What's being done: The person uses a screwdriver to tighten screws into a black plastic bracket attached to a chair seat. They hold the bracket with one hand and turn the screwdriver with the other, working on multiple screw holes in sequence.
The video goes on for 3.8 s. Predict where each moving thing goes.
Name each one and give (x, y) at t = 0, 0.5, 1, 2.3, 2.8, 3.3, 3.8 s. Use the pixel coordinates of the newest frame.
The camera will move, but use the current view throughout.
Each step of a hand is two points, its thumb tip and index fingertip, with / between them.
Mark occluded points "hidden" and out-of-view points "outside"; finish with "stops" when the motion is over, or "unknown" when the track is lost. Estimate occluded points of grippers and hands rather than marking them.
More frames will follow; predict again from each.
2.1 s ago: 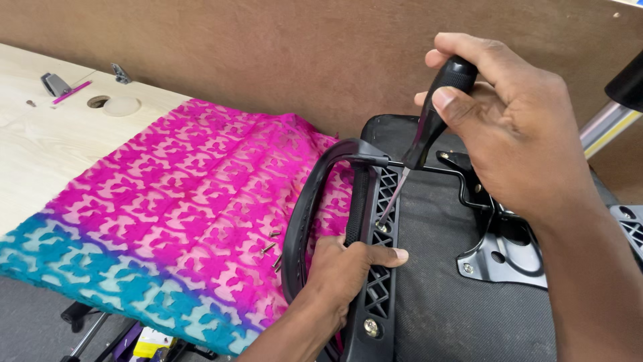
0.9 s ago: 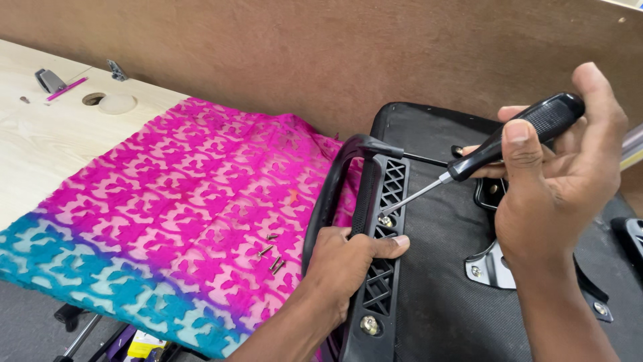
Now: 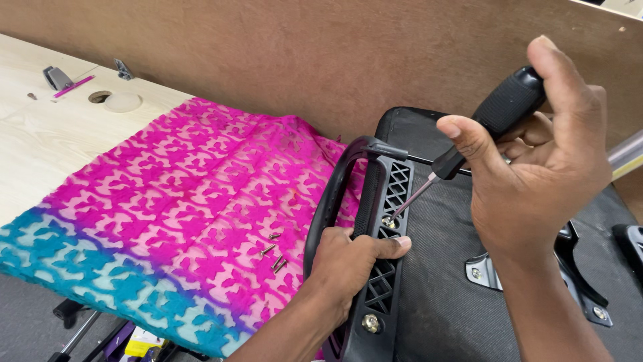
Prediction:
black-handled screwdriver: (469, 143) (444, 129) (443, 125) (441, 127) (443, 126) stops
right hand: (446, 125)/(529, 59) (453, 94)/(484, 40) (450, 88)/(471, 34) (446, 73)/(457, 39) (456, 71)/(456, 37) (454, 73)/(460, 35) (450, 93)/(457, 40)

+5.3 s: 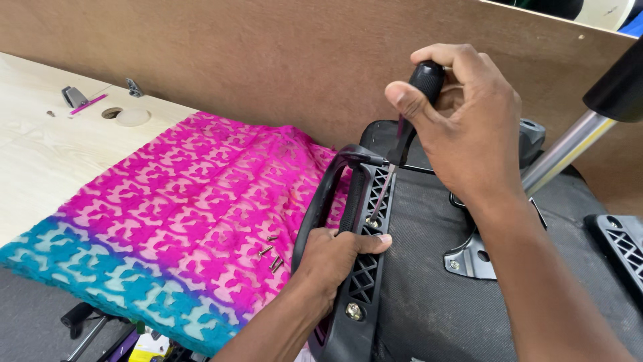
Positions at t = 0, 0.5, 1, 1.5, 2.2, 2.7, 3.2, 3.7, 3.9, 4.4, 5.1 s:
black-handled screwdriver: (405, 135) (418, 147) (414, 144) (402, 149) (401, 139) (385, 136) (390, 134) (377, 140) (409, 157) (470, 203) (478, 211)
black plastic armrest bracket: (364, 236) (363, 238) (353, 240) (348, 240) (352, 234) (351, 234) (346, 231) (347, 236) (346, 236) (344, 237) (352, 245)
silver screw with washer: (372, 223) (371, 224) (364, 226) (363, 229) (364, 222) (363, 221) (357, 219) (360, 225) (358, 223) (374, 213) (374, 213)
left hand: (385, 244)/(374, 251) (384, 245)/(375, 249) (375, 248)/(361, 252) (374, 244)/(368, 253) (376, 246)/(362, 248) (372, 246)/(362, 248) (366, 242)/(351, 243) (368, 248)/(357, 252) (366, 246)/(358, 252) (349, 231)/(361, 242) (369, 263)/(368, 262)
right hand: (383, 92)/(414, 57) (409, 118)/(433, 69) (406, 140)/(440, 61) (387, 140)/(421, 72) (401, 114)/(425, 44) (366, 116)/(396, 48) (390, 106)/(407, 55) (355, 96)/(392, 55) (416, 115)/(459, 76) (500, 185)/(553, 166) (512, 180)/(520, 180)

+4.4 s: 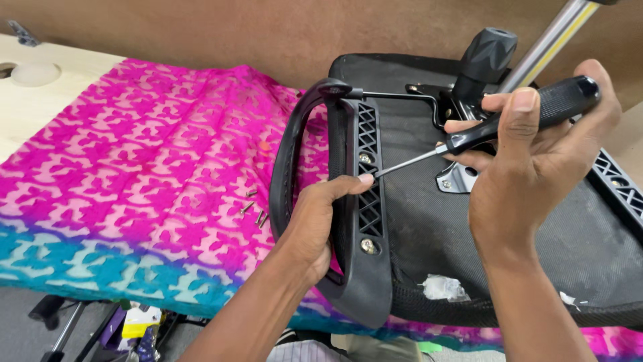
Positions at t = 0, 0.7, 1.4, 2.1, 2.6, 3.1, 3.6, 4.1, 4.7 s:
black-handled screwdriver: (487, 131) (488, 138) (416, 93) (443, 86) (450, 87) (450, 87) (446, 89) (476, 54) (544, 128)
black plastic armrest bracket: (359, 186) (364, 193) (370, 187) (371, 180) (376, 178) (378, 176) (376, 177) (379, 181) (367, 187)
left hand: (365, 179)/(375, 188) (385, 207)/(381, 207) (391, 192)/(385, 197) (363, 172)/(363, 188) (403, 199)/(389, 205) (413, 209)/(390, 207) (404, 200)/(385, 203) (406, 203)/(386, 206) (396, 205)/(385, 208)
right hand: (524, 106)/(569, 80) (528, 100)/(526, 102) (394, 111)/(417, 113) (404, 92)/(429, 100) (406, 90)/(432, 100) (406, 92)/(426, 99) (406, 92)/(427, 102) (452, 60)/(460, 83) (493, 146)/(546, 95)

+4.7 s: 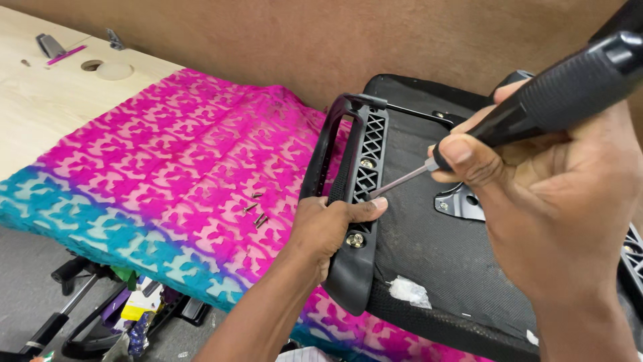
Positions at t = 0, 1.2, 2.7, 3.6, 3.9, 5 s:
black-handled screwdriver: (502, 126) (470, 168) (448, 184) (453, 157) (459, 173) (442, 155)
left hand: (382, 206)/(373, 210) (381, 209)/(372, 215) (376, 212)/(367, 228) (382, 208)/(375, 221) (384, 208)/(375, 221) (379, 208)/(368, 223)
right hand: (453, 138)/(508, 97) (421, 187)/(571, 96) (472, 169)/(514, 61) (498, 134)/(509, 62) (460, 140)/(495, 87) (493, 128)/(487, 75)

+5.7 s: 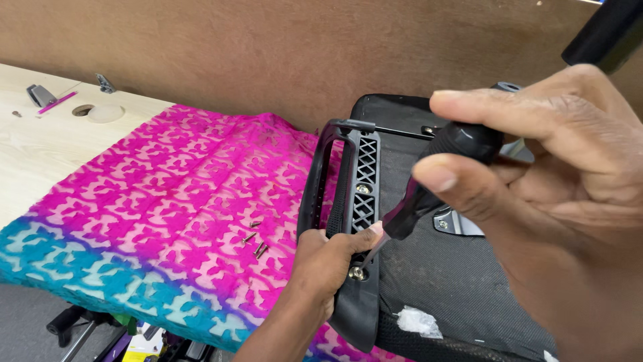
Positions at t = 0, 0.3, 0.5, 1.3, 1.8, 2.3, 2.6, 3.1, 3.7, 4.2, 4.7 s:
black-handled screwdriver: (424, 193) (421, 185) (420, 200) (415, 197) (425, 201) (428, 204) (420, 192) (418, 197) (435, 205) (433, 200) (424, 198)
silver screw with washer: (357, 273) (355, 276) (350, 278) (339, 283) (342, 281) (345, 281) stops
right hand: (428, 160)/(445, 101) (451, 147)/(453, 94) (432, 155)/(449, 99) (428, 157)/(443, 104) (418, 156)/(444, 98) (427, 161)/(452, 112) (459, 164)/(460, 100) (418, 152)/(438, 83) (437, 190)/(459, 115) (437, 181)/(460, 104) (432, 170)/(459, 101)

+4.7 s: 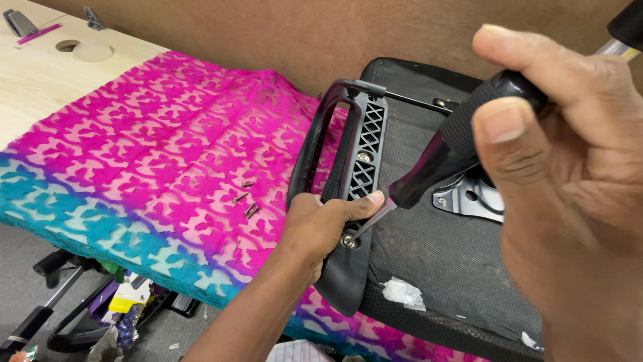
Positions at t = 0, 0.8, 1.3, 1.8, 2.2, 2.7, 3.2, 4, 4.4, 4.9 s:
black-handled screwdriver: (442, 159) (444, 162) (437, 161) (440, 175) (447, 176) (438, 166) (434, 156) (451, 170) (428, 166) (430, 149)
silver screw with washer: (348, 241) (352, 237) (352, 235) (344, 241) (344, 242) (344, 243) (345, 240) (349, 239) (347, 235) (360, 232)
right hand: (461, 124)/(496, 52) (451, 121)/(488, 55) (440, 145)/(495, 67) (444, 147)/(485, 84) (458, 144)/(490, 46) (454, 145)/(480, 53) (459, 129)/(472, 52) (457, 140)/(502, 69) (487, 157)/(477, 61) (454, 123)/(475, 66)

